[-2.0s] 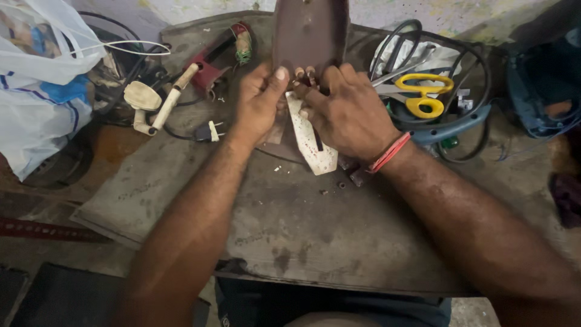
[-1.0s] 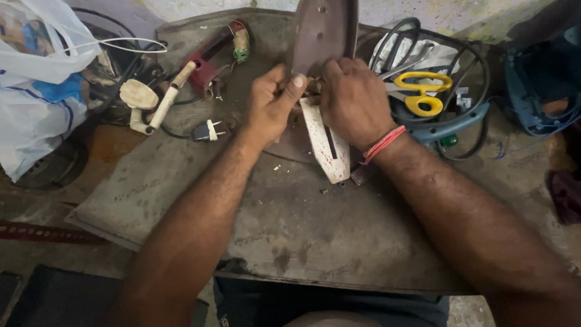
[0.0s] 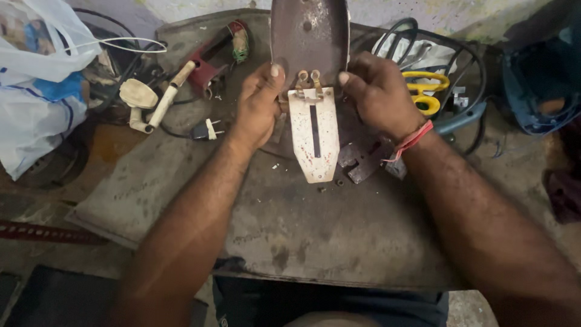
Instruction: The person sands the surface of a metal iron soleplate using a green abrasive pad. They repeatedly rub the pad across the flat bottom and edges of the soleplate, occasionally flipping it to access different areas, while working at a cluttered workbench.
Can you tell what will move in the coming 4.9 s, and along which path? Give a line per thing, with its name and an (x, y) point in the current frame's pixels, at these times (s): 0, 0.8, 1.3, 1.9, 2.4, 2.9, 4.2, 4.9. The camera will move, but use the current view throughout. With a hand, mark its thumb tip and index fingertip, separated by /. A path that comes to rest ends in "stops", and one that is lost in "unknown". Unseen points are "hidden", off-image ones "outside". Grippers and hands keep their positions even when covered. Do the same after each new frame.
brown iron pressure plate with terminals: (310, 35) (273, 45) (241, 34) (253, 37) (304, 42) (315, 75) (316, 70) (316, 70)
white slotted mica heating element: (314, 134) (317, 133) (312, 79) (306, 80) (312, 77) hidden hidden hidden
brown metal iron soleplate: (281, 143) (281, 143) (281, 143) (281, 143) (281, 143) (281, 143) (281, 143) (296, 130)
left hand: (275, 71)/(293, 72) (258, 82)/(286, 56) (273, 68)/(223, 19) (279, 82)/(250, 24) (288, 87)/(281, 39) (291, 104)/(291, 60) (262, 66)/(260, 60) (259, 66)/(259, 65)
right hand: (342, 77)/(340, 76) (329, 79)/(319, 82) (363, 63)/(366, 56) (343, 91)/(346, 77) (342, 97)/(345, 77) (356, 96)/(362, 87) (319, 134)/(326, 121) (314, 132)/(326, 128)

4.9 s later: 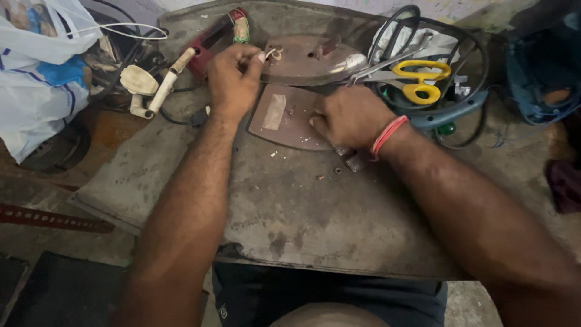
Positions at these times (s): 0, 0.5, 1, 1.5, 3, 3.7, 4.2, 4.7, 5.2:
brown metal iron soleplate: (295, 118) (298, 119) (296, 95) (291, 91) (277, 86) (285, 120) (307, 138) (280, 95) (236, 89)
left hand: (259, 55)/(260, 54) (253, 50)/(253, 52) (229, 94)/(223, 39) (303, 106)/(251, 30) (248, 83)/(234, 34) (239, 103)/(256, 100) (316, 179)/(292, 94) (282, 135)/(255, 69) (263, 127)/(234, 60)
right hand: (314, 122)/(327, 118) (321, 116)/(339, 122) (322, 99)/(342, 109) (316, 113)/(334, 118) (336, 110)/(322, 72) (317, 132)/(328, 126) (318, 113)/(330, 109) (304, 161)/(294, 142) (334, 178)/(328, 169)

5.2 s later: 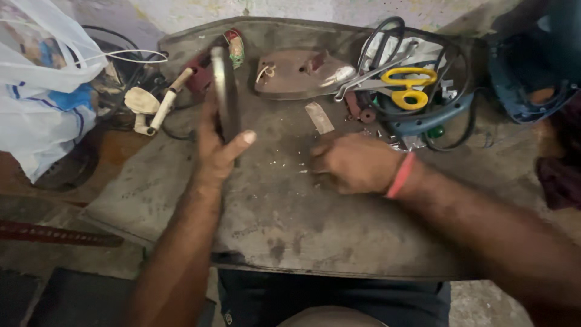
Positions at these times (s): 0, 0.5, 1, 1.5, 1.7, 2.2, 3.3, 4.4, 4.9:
brown metal iron soleplate: (225, 102) (290, 127) (286, 150) stops
green and brown abrasive sheet: hidden hidden hidden hidden (384, 69) (393, 73) (387, 77) (329, 119) (329, 112)
left hand: (253, 136)/(224, 75) (298, 176)/(271, 85) (292, 163)/(272, 90) (259, 112)/(248, 99) (256, 109)/(249, 103) (252, 106)/(247, 105) (248, 104)/(244, 104) (322, 115)/(310, 115) (276, 78)/(269, 70)
right hand: (325, 183)/(318, 174) (346, 122)/(354, 107) (352, 110)/(355, 103) (377, 83)/(385, 82) (415, 52)/(413, 61) (409, 58)/(408, 57) (409, 51)/(414, 52) (355, 99)/(339, 99) (333, 120)/(336, 118)

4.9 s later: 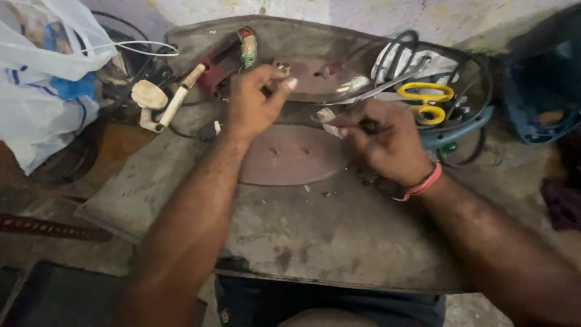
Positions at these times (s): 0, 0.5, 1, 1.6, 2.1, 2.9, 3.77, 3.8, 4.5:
green and brown abrasive sheet: (347, 122) (333, 108) (359, 100) (390, 90) (335, 92) (340, 126) (329, 141) stops
left hand: (293, 84)/(286, 75) (320, 119)/(318, 108) (293, 83)/(286, 78) (291, 84)/(282, 81) (302, 104)/(305, 85) (286, 83)/(284, 81) (295, 92)/(287, 94) stops
right hand: (350, 130)/(354, 128) (360, 115)/(372, 86) (469, 47)/(469, 39) (383, 81)/(384, 75) (357, 84)/(357, 86) (337, 134)/(329, 121) (332, 138)/(327, 125) (330, 140)/(326, 130) (331, 135)/(335, 125)

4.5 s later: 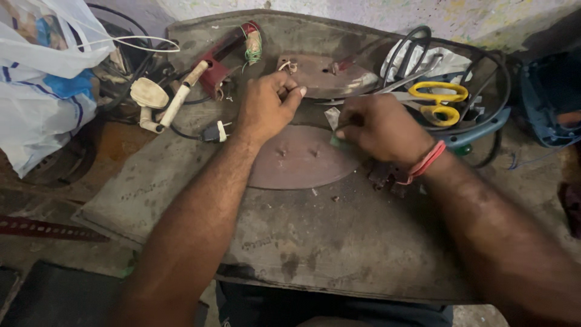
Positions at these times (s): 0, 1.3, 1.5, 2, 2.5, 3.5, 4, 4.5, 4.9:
green and brown abrasive sheet: (338, 139) (303, 124) (337, 149) (339, 146) (334, 139) (319, 138) (312, 139) (294, 116) (295, 110)
left hand: (302, 89)/(295, 93) (301, 86)/(293, 90) (299, 83)/(291, 87) (293, 72)/(286, 89) (288, 68)/(285, 89) (297, 71)/(289, 85) stops
right hand: (341, 135)/(345, 124) (295, 133)/(300, 113) (325, 148)/(333, 133) (330, 146)/(342, 133) (325, 141)/(336, 128) (313, 136)/(324, 126) (299, 133)/(310, 121) (296, 127)/(305, 118) (301, 128)/(314, 120)

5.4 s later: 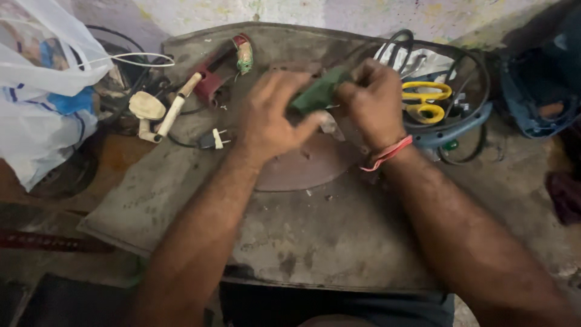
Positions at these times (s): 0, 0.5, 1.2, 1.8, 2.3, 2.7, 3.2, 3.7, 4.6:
green and brown abrasive sheet: (320, 92) (298, 87) (275, 135) (278, 138) (279, 137) (263, 157) (281, 109) (336, 105) (317, 105)
left hand: (325, 114)/(306, 78) (269, 107)/(275, 85) (255, 150)/(271, 139) (258, 148)/(275, 138) (265, 148)/(278, 135) (247, 190)/(262, 173) (260, 110)/(267, 102) (266, 96)/(261, 101) (270, 97)/(253, 111)
right hand: (343, 88)/(347, 88) (322, 96)/(323, 107) (305, 132)/(308, 125) (307, 141)/(306, 128) (311, 142)/(309, 130) (311, 142)/(306, 130) (301, 126)/(296, 106) (336, 92)/(332, 86) (319, 101)/(324, 85)

